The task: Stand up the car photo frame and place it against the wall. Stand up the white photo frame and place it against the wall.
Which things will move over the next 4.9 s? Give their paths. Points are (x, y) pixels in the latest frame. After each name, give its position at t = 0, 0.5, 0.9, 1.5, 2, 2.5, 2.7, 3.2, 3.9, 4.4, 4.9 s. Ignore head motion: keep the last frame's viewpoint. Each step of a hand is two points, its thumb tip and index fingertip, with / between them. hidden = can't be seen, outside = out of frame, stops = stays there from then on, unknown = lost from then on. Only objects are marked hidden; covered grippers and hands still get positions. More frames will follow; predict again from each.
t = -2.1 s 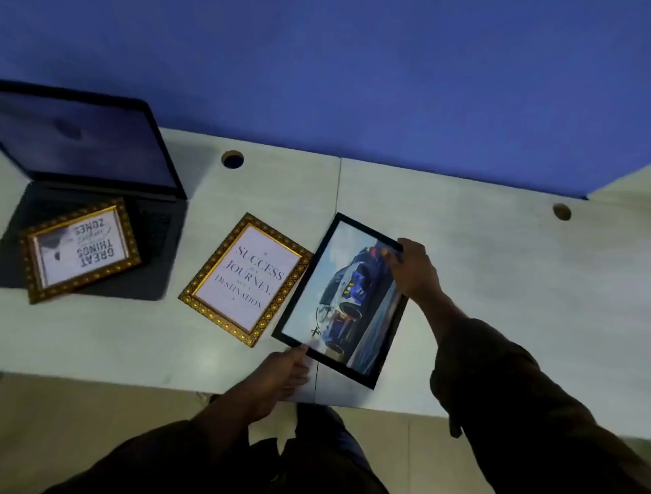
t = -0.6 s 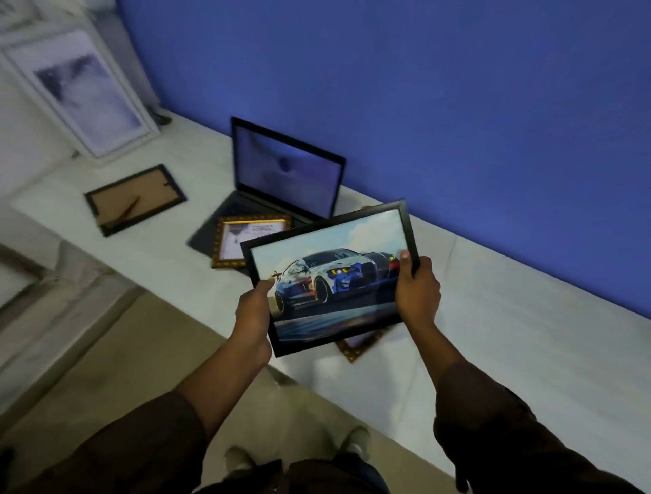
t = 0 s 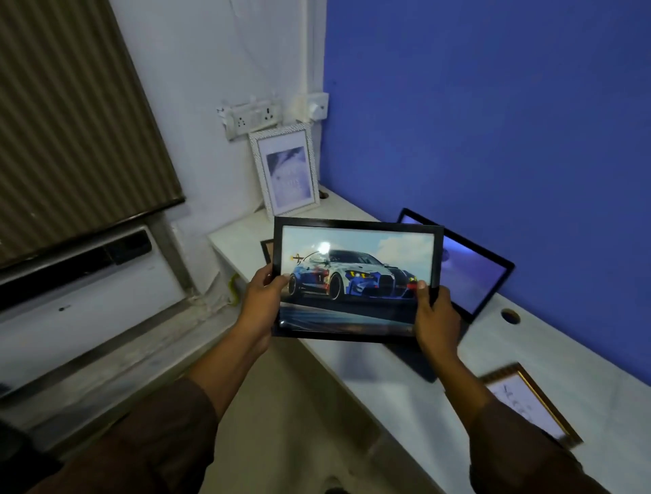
black-framed car photo: (356, 280) (319, 210) (332, 178) (367, 172) (382, 194) stops
white 'Small Steps' photo frame: (287, 171) (287, 171) (287, 171) (287, 171) (287, 171) (287, 171) (287, 171) (287, 171) (285, 168) (285, 164) (312, 164)
left hand: (288, 274)/(288, 267) (264, 206)/(263, 197) (290, 169)/(286, 157) (331, 167)/(335, 159) (351, 188)/(355, 180) (359, 183)/(357, 180) (353, 187)/(347, 183) (296, 198)/(286, 201) (269, 189)/(268, 186) (258, 161)/(261, 165) (293, 144)/(294, 151)
right hand: (423, 281)/(423, 291) (371, 208)/(369, 220) (373, 180)/(379, 182) (398, 171)/(406, 182) (409, 192)/(413, 205) (414, 197)/(418, 209) (421, 189)/(425, 200) (339, 173)/(355, 168) (305, 164)/(318, 158) (315, 157)/(314, 167) (369, 128)/(369, 132)

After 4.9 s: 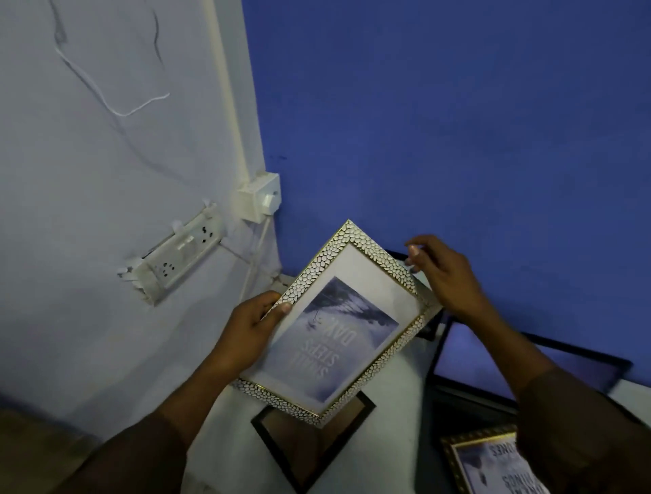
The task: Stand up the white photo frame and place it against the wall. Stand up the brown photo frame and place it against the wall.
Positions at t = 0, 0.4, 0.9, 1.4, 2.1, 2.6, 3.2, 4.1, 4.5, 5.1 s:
white 'Small Steps' photo frame: (334, 326) (486, 398) outside outside outside outside outside outside outside outside
left hand: (288, 302)/(292, 311) (409, 335)/(406, 321) (516, 379)/(498, 352) outside outside outside outside outside/(636, 343) outside/(630, 383) outside
right hand: (411, 248)/(406, 249) (598, 307)/(600, 358) outside outside outside outside outside outside outside outside

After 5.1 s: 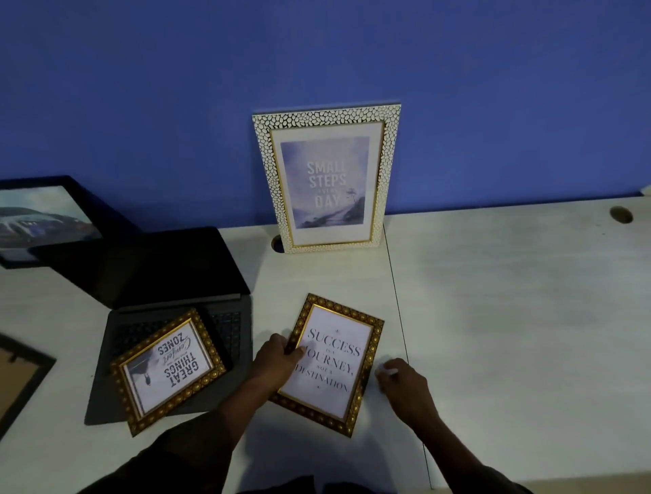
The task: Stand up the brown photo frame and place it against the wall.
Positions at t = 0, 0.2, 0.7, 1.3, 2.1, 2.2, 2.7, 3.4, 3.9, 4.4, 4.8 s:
brown-gold 'Success' photo frame: (329, 363) (326, 370) (311, 369) (155, 379) outside outside outside outside outside outside outside
dark 'Stay Focused' photo frame: (15, 382) (15, 382) (15, 382) (15, 382) (15, 382) (15, 382) (15, 382) (15, 382) (15, 382) (7, 403) (5, 404)
left hand: (306, 344)/(291, 351) (303, 347)/(296, 357) (250, 372)/(258, 376) (39, 447)/(51, 435) outside outside outside outside outside outside outside
right hand: (377, 371)/(380, 375) (363, 370)/(371, 373) (352, 380)/(346, 404) (172, 381)/(173, 404) outside outside outside outside outside outside/(12, 376) outside

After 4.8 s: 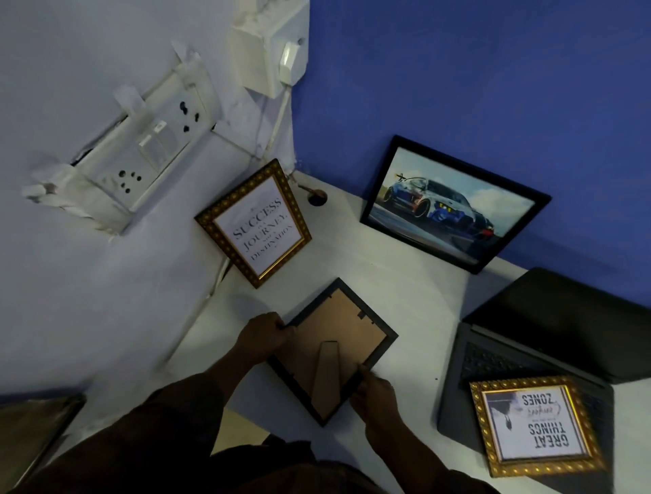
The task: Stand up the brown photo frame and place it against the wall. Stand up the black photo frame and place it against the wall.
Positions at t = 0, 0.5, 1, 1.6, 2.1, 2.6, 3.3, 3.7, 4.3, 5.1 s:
dark 'Stay Focused' photo frame: (331, 349) (348, 313) (423, 324) (561, 390) outside outside outside outside outside outside
left hand: (295, 325)/(283, 332) (327, 314)/(312, 321) (426, 396)/(421, 374) (487, 357)/(485, 371) (642, 366)/outside outside outside outside outside outside
right hand: (360, 379)/(351, 383) (389, 341)/(381, 336) (440, 345)/(430, 337) outside outside outside outside outside outside outside

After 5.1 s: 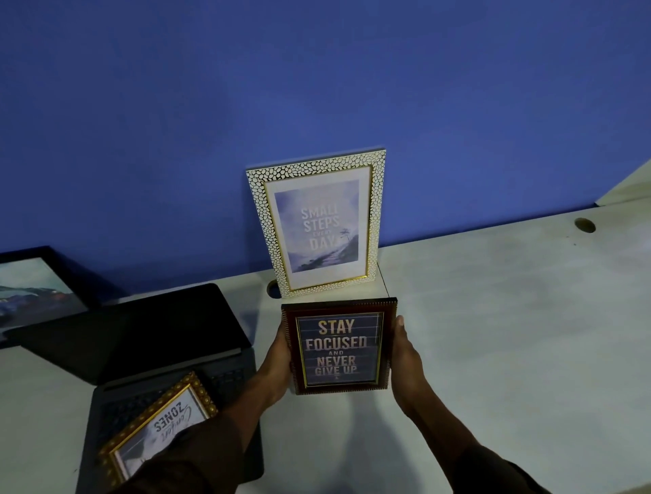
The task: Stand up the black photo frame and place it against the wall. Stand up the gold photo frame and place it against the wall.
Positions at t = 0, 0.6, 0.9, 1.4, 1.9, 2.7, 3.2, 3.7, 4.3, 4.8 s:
gold 'Great Things' photo frame: (161, 430) (161, 430) (161, 430) (160, 456) (174, 442) (114, 481) outside outside outside outside
left hand: (291, 318)/(320, 328) (273, 335)/(295, 342) (239, 372)/(253, 366) outside/(109, 493) outside outside outside outside outside outside
right hand: (399, 324)/(370, 329) (415, 345)/(395, 344) (402, 407)/(390, 399) (229, 474)/(239, 459) (217, 441)/(231, 426) (106, 444)/(109, 445) outside outside outside outside

